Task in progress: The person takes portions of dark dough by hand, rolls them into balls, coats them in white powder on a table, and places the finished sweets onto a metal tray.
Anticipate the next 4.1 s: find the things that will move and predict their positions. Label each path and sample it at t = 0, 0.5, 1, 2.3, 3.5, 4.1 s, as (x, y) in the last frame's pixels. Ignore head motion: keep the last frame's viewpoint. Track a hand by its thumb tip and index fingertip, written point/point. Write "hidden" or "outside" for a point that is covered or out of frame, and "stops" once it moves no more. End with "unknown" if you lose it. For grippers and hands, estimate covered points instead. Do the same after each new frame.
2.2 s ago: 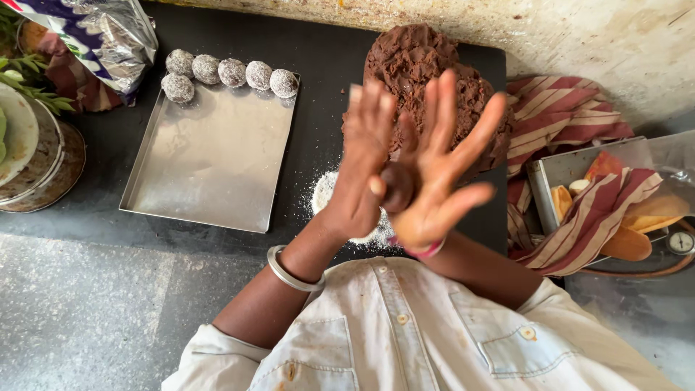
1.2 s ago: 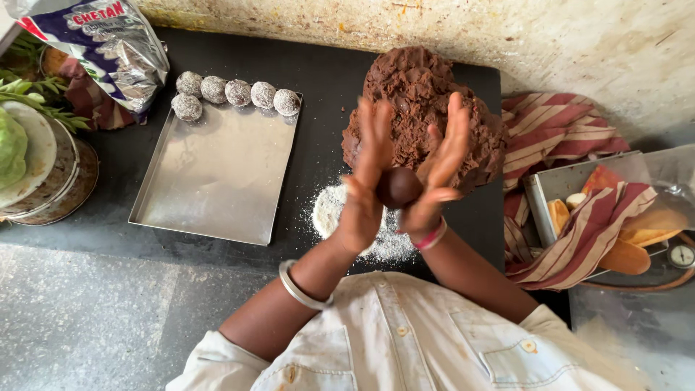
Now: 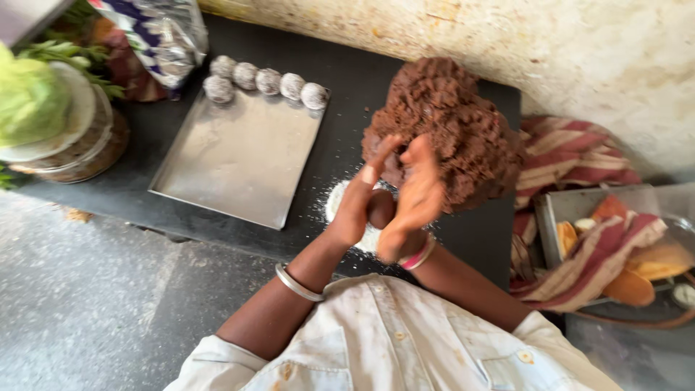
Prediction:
round chocolate dough ball: (380, 207) (386, 206) (389, 219) (375, 212) (413, 205) (386, 219)
left hand: (371, 181)/(391, 145) (367, 167)/(391, 144) (364, 167)/(413, 171) (347, 177)/(382, 152) (419, 201)/(408, 156) (363, 183)/(374, 136)
right hand: (393, 253)/(433, 198) (410, 208)/(398, 155) (402, 203)/(396, 158) (387, 187)/(391, 145) (450, 174)/(426, 145) (403, 233)/(418, 143)

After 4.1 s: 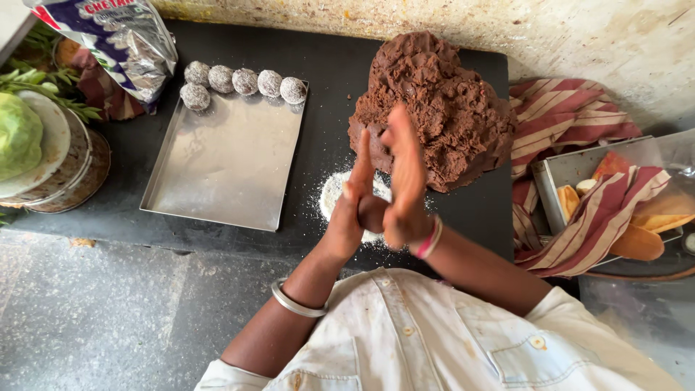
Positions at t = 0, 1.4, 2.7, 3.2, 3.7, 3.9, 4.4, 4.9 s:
round chocolate dough ball: (374, 214) (415, 192) (381, 199) (386, 183) (356, 180) (342, 178) (325, 183) (350, 198)
left hand: (345, 180)/(357, 129) (302, 176)/(320, 145) (299, 178)/(313, 158) (301, 182)/(326, 168) (300, 175)/(330, 168) (294, 178)/(322, 167) (295, 181)/(319, 168) (295, 184)/(312, 172)
right hand: (391, 227)/(399, 134) (438, 179)/(424, 174) (381, 229)/(382, 196) (404, 202)/(408, 181) (331, 202)/(331, 175) (355, 209)/(346, 194) (325, 190)/(326, 171) (366, 213)/(353, 192)

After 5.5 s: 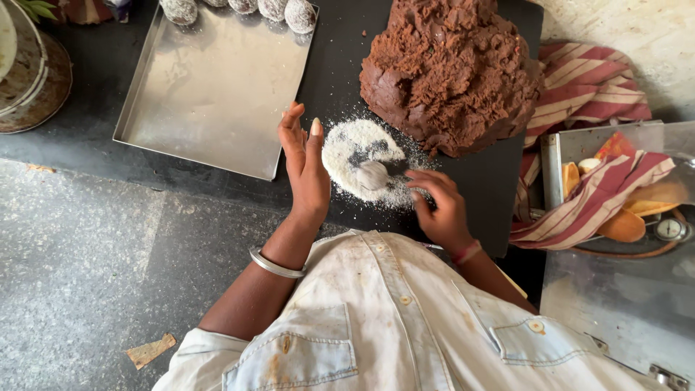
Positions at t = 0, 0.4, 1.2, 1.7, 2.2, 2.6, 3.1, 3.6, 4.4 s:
round chocolate dough ball: (372, 174) (377, 170) (386, 156) (391, 147) (372, 156) (396, 157) (394, 156) (362, 153) (362, 165)
left hand: (314, 127)/(302, 106) (372, 124)/(358, 99) (351, 109)/(341, 88) (346, 127)/(338, 109) (341, 136)/(332, 117) (330, 143)/(324, 126) (330, 142)/(324, 124) (333, 141)/(333, 127) (312, 140)/(312, 123)
right hand: (406, 194)/(401, 187) (377, 186)/(373, 167) (377, 152)/(375, 128) (417, 186)/(425, 161) (378, 173)/(379, 146) (400, 191)/(408, 159) (420, 172)/(424, 163) (367, 190)/(362, 160) (370, 184)/(366, 172)

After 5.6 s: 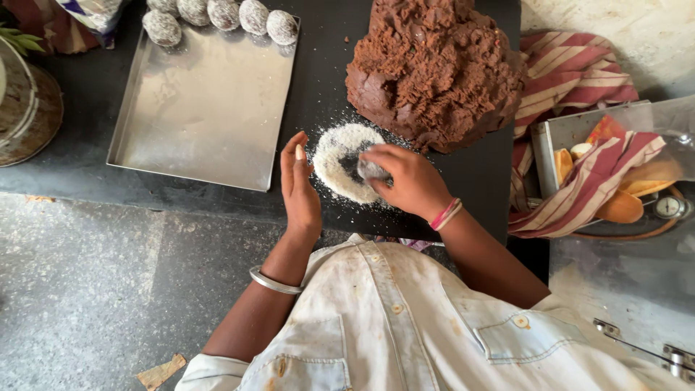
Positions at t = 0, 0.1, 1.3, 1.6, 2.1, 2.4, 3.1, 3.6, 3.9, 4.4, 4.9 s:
round chocolate dough ball: (372, 165) (368, 155) (310, 128) (186, 43) (178, 38) stops
left hand: (297, 152)/(301, 134) (293, 153)/(301, 135) (222, 134)/(228, 114) (189, 123)/(193, 105) (185, 119)/(190, 102) (207, 115)/(202, 95) (382, 144)/(380, 126) (371, 142)/(372, 136) (350, 123)/(351, 117) (350, 118)/(342, 102) (352, 120)/(340, 101)
right hand: (369, 183)/(362, 156) (365, 172)/(362, 142) (293, 144)/(277, 108) (170, 55)/(153, 9) (185, 68)/(172, 51) (215, 78)/(186, 65) (431, 160)/(422, 139) (446, 138)/(440, 121) (428, 60)/(434, 31) (419, 45)/(413, 30) (417, 91)/(419, 65)

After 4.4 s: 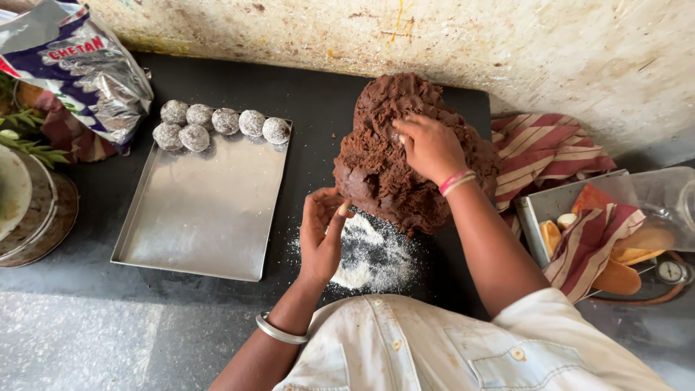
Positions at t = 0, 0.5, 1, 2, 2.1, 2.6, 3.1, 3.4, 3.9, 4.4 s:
lump of chocolate dough: hidden hidden hidden (426, 154) (440, 145) (452, 136) (441, 135) (439, 142) (442, 142) (436, 136)
left hand: (346, 209)/(338, 194) (348, 210)/(336, 192) (357, 213)/(344, 193) (355, 219)/(342, 199) (348, 218)/(336, 198) (353, 219)/(341, 198) (354, 217)/(342, 198) stops
right hand: (405, 137)/(398, 125) (406, 178)/(406, 156) (410, 203)/(411, 170) (427, 162)/(420, 143) (429, 154)/(433, 132) (479, 136)/(463, 125) (468, 129)/(453, 122) (450, 138)/(446, 129) (460, 127)/(438, 127) (449, 126)/(444, 111)

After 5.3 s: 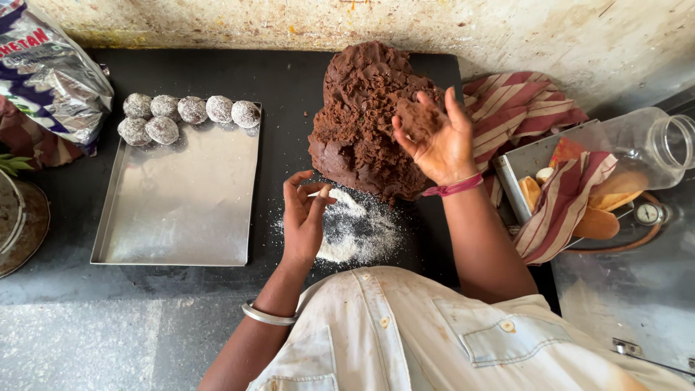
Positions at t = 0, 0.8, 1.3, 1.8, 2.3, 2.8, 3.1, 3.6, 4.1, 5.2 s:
lump of chocolate dough: (418, 117) (414, 136) (361, 182) (365, 177) (354, 189) (347, 192) (345, 186) (360, 204) (363, 194) (373, 234)
left hand: (326, 191)/(311, 175) (326, 197)/(311, 181) (316, 164)/(356, 167) (338, 156)/(366, 157) (336, 170)/(356, 168) (327, 173)/(352, 177) (311, 163)/(345, 175) (341, 163)/(369, 154) (337, 163)/(365, 123) (350, 214)/(374, 156)
right hand: (438, 98)/(421, 90) (425, 109)/(413, 111) (357, 196)/(352, 136) (356, 212)/(356, 138) (372, 188)/(361, 172) (434, 132)/(431, 114) (420, 156)/(415, 136) (368, 216)/(365, 146) (419, 225)/(435, 115) (422, 257)/(455, 161)

